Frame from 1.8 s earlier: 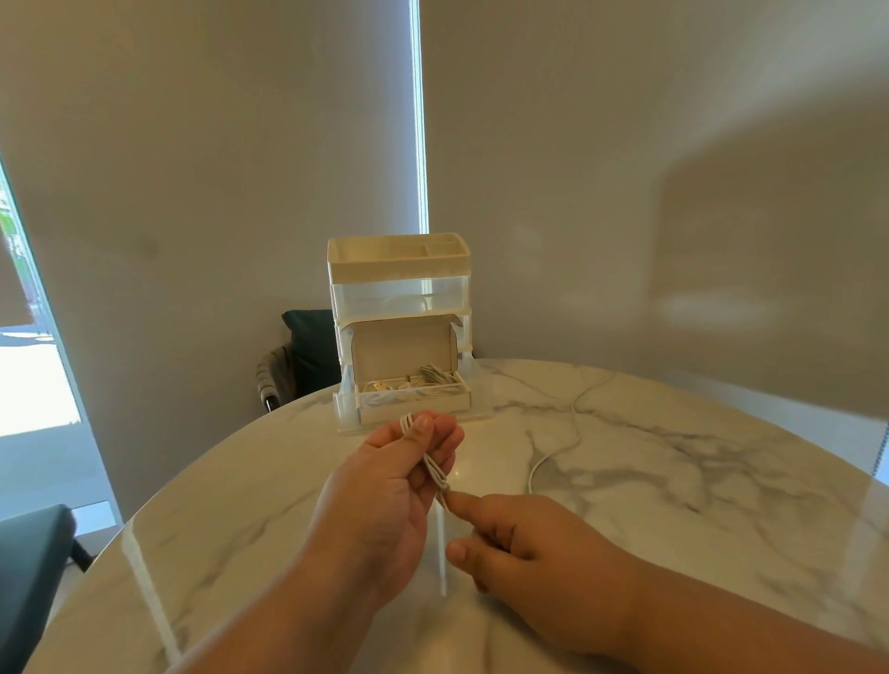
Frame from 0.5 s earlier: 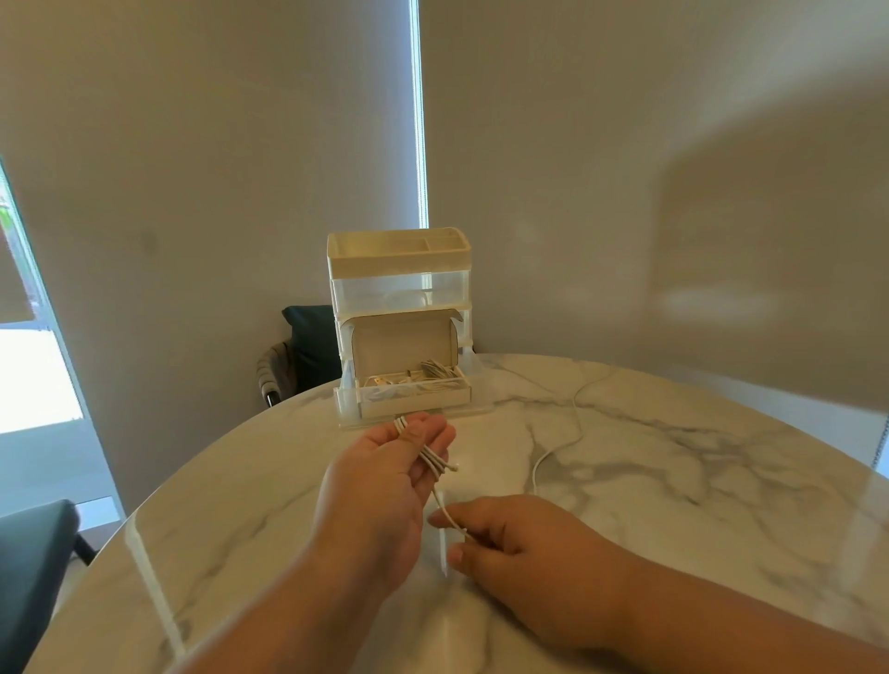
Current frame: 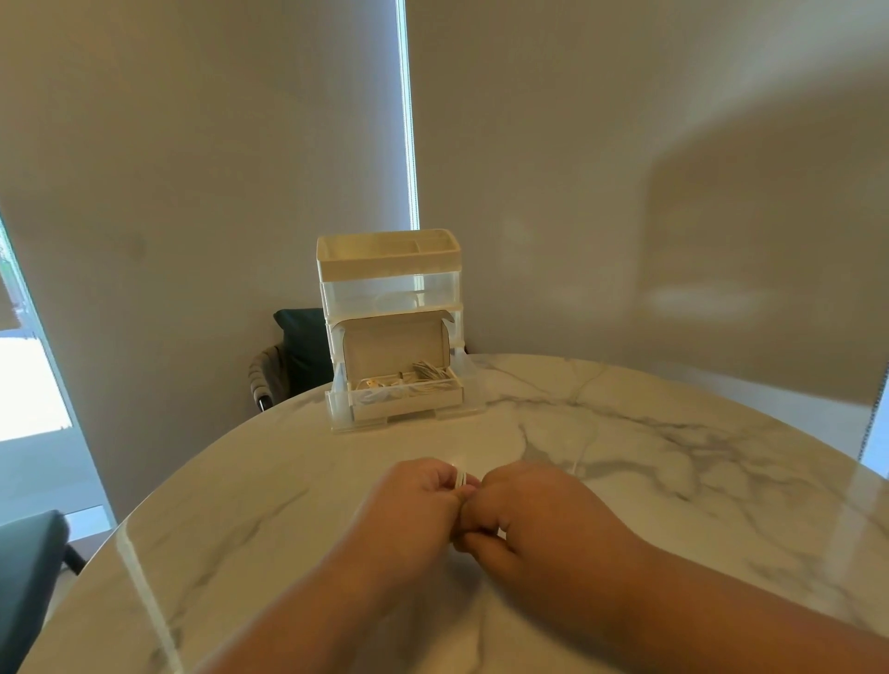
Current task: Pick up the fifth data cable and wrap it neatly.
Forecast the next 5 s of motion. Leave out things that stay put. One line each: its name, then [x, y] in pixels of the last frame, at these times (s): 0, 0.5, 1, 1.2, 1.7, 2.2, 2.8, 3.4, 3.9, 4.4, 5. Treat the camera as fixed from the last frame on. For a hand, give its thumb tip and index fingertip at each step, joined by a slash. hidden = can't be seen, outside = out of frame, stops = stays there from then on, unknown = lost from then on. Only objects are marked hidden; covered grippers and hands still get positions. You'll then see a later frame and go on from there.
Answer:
white data cable: [461, 482] [454, 533] [484, 514] [482, 505] [464, 507] [476, 510] [480, 469] [466, 502] [489, 503] [458, 453] [420, 463]
left hand: [473, 501]/[482, 516] [500, 492]/[510, 522] [482, 541]/[497, 536] [482, 524]/[505, 534] [445, 449]/[458, 507] [464, 473]/[471, 509] [466, 460]/[489, 491] [474, 461]/[501, 485] [471, 460]/[494, 496] [430, 422]/[446, 430] [403, 412]/[427, 401]
right hand: [455, 538]/[441, 538] [475, 519]/[470, 526] [500, 482]/[484, 478] [494, 475]/[492, 468] [473, 488]/[473, 493] [476, 483]/[480, 497] [464, 504]/[477, 486] [467, 510]/[500, 504] [451, 536]/[470, 498] [487, 495]/[467, 525] [424, 565]/[430, 548]

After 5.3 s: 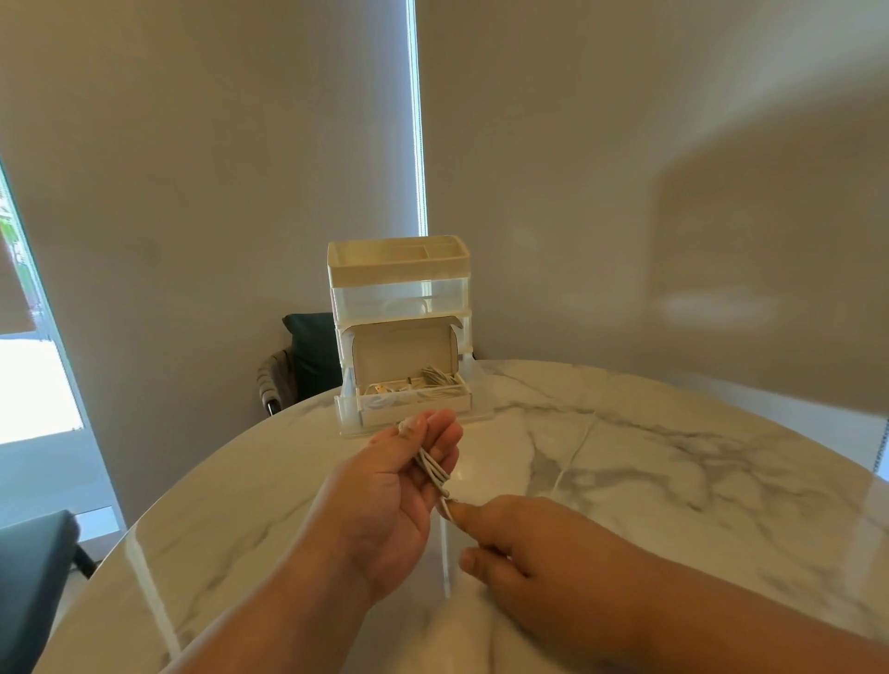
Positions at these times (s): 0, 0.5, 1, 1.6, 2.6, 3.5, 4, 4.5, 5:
white data cable: [432, 470] [457, 464] [470, 483] [465, 564] [498, 540] [503, 518] [483, 482] [494, 474] [416, 436]
left hand: [421, 421]/[443, 411] [484, 465]/[487, 465] [487, 507]/[489, 520] [477, 507]/[490, 533] [503, 573]/[538, 560] [511, 542]/[535, 545] [467, 484]/[492, 523] [481, 471]/[510, 505] [374, 401]/[386, 437]
right hand: [447, 544]/[421, 498] [462, 544]/[461, 540] [466, 543]/[453, 547] [469, 559]/[464, 552] [500, 516]/[488, 518] [505, 491]/[498, 499] [517, 472]/[507, 481] [513, 472]/[505, 486] [508, 471]/[500, 495]

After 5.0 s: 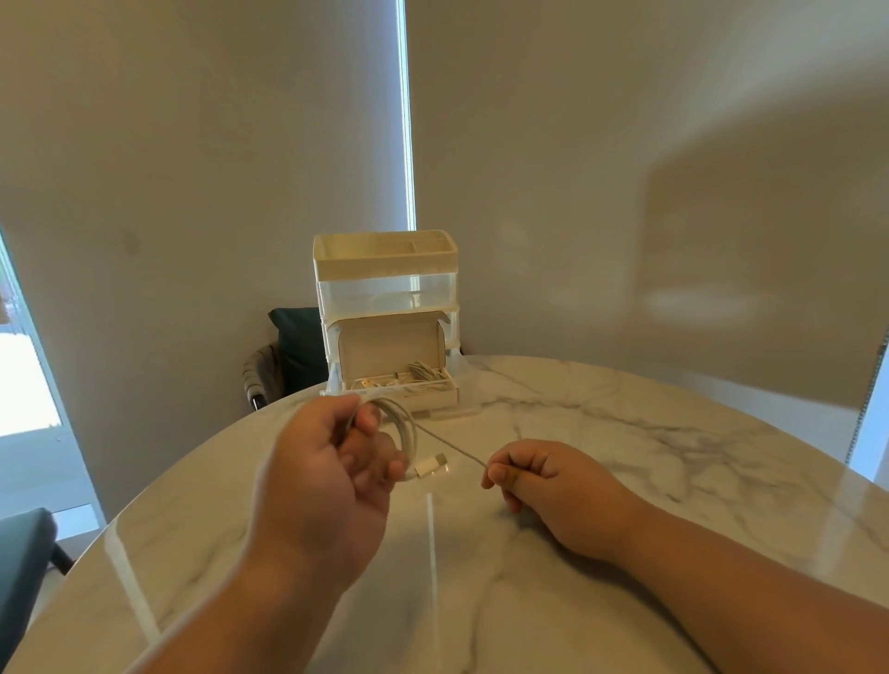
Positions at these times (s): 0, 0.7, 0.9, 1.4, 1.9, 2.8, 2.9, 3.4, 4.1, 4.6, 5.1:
white data cable: [400, 431] [350, 440] [378, 439] [444, 456] [465, 522] [486, 497] [480, 503] [483, 521] [446, 484] stops
left hand: [358, 395]/[369, 431] [336, 398]/[353, 381] [369, 399]/[388, 388] [461, 458]/[472, 456] [496, 471]/[510, 508] [500, 518]/[511, 525] [488, 512]/[508, 519] [498, 518]/[517, 518] [427, 435]/[434, 485] [424, 432]/[424, 482] [423, 428]/[426, 479]
right hand: [492, 465]/[484, 489] [455, 535]/[419, 526] [436, 537]/[411, 520] [455, 505]/[449, 512] [480, 480]/[462, 493] [489, 475]/[485, 484] [491, 473]/[486, 482] [495, 476]/[494, 477] [530, 443]/[526, 455] [505, 481]/[489, 476] [498, 435]/[478, 404]

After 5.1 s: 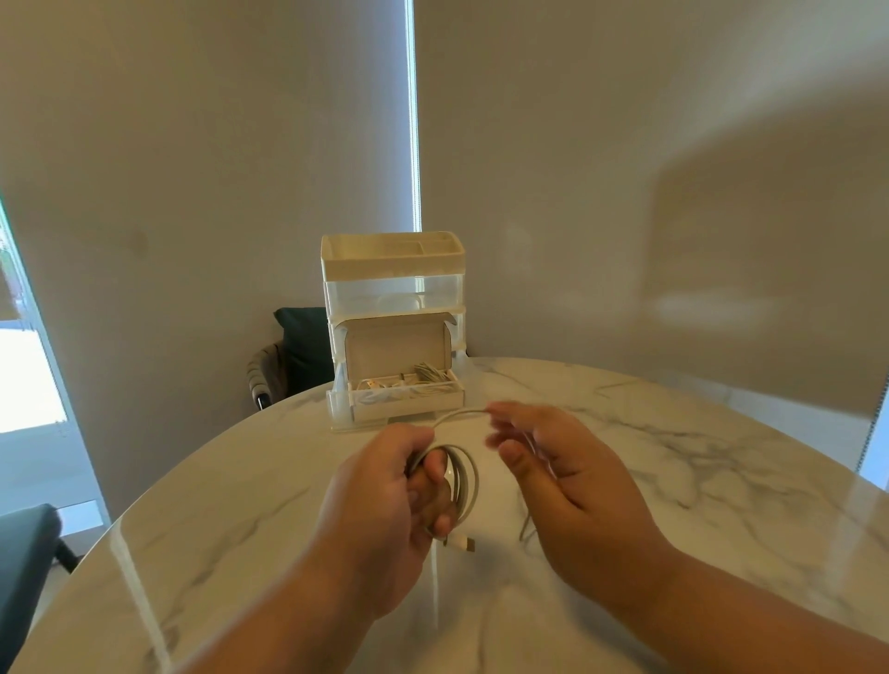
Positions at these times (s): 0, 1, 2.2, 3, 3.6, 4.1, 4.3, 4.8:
white data cable: [460, 482] [404, 457] [456, 549] [489, 537] [488, 523] [477, 509] [478, 508] [481, 520]
left hand: [432, 430]/[435, 481] [403, 406]/[415, 393] [469, 467]/[495, 521] [491, 584]/[513, 560] [504, 586]/[522, 548] [519, 572]/[532, 536] [522, 560]/[537, 536] [521, 559]/[534, 547]
right hand: [508, 438]/[488, 406] [439, 530]/[414, 515] [472, 518]/[463, 533] [492, 491]/[492, 495] [498, 494]/[495, 498] [485, 477]/[485, 481] [486, 480]/[484, 484] [487, 488]/[483, 495]

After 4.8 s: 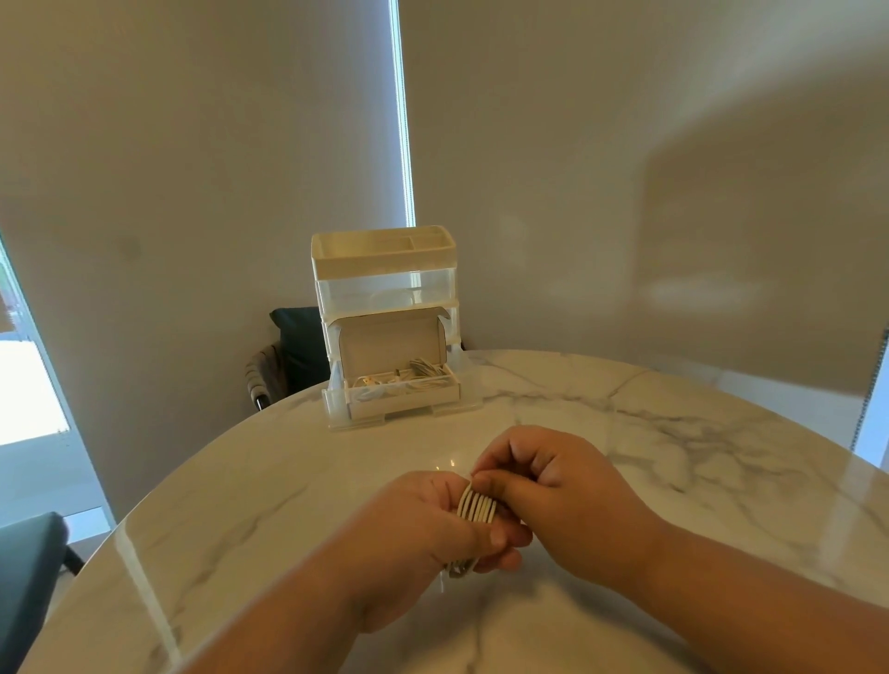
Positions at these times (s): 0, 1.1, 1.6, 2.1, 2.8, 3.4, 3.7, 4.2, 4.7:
white data cable: [475, 510] [400, 442] [404, 456] [403, 464] [446, 525] [453, 541] [455, 550] [468, 530] [490, 519]
left hand: [514, 547]/[526, 534] [381, 402]/[394, 394] [416, 415]/[431, 408] [409, 419]/[421, 413] [480, 484]/[470, 492] [469, 511]/[483, 496] [458, 429]/[502, 500] [491, 541]/[521, 547] [499, 543]/[520, 530]
right hand: [481, 478]/[476, 486] [438, 542]/[402, 528] [441, 519]/[457, 525] [434, 528]/[441, 529] [455, 523]/[441, 526] [447, 522]/[456, 536] [448, 517]/[459, 530] [473, 507]/[473, 516] [485, 481]/[486, 497]

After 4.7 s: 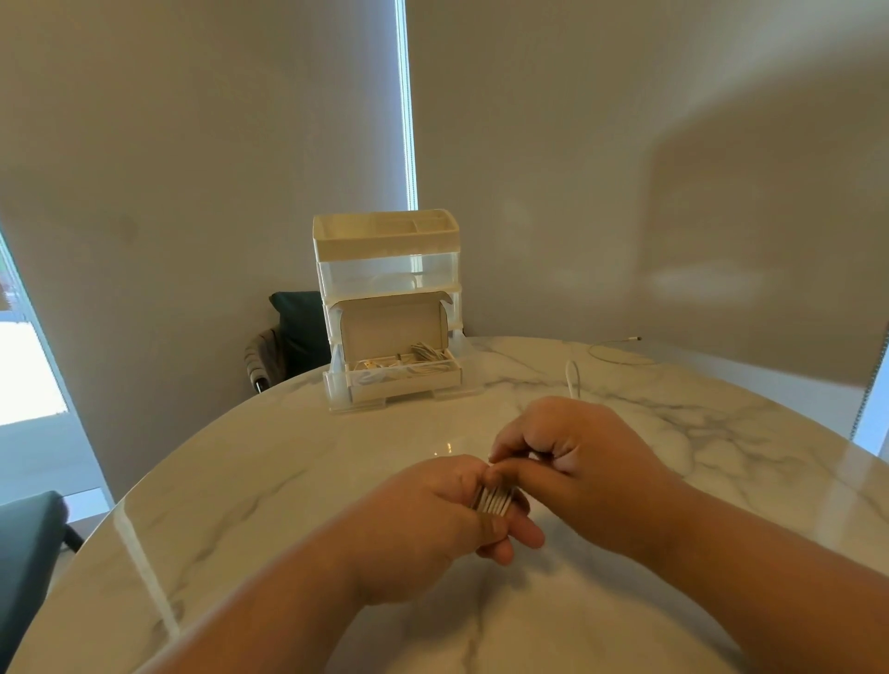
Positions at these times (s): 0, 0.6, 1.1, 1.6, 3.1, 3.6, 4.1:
white data cable: [493, 500] [483, 446] [486, 471] [492, 467] [389, 430] [453, 443] [476, 508]
left hand: [502, 524]/[523, 512] [485, 469]/[499, 492] [473, 430]/[484, 483] [493, 432]/[494, 482] [402, 392]/[403, 383] [483, 464]/[488, 473] [478, 441]/[537, 495]
right hand: [489, 463]/[490, 479] [509, 427]/[504, 441] [514, 423]/[513, 444] [515, 414]/[524, 440] [438, 512]/[435, 522] [461, 503]/[452, 509] [492, 466]/[473, 477]

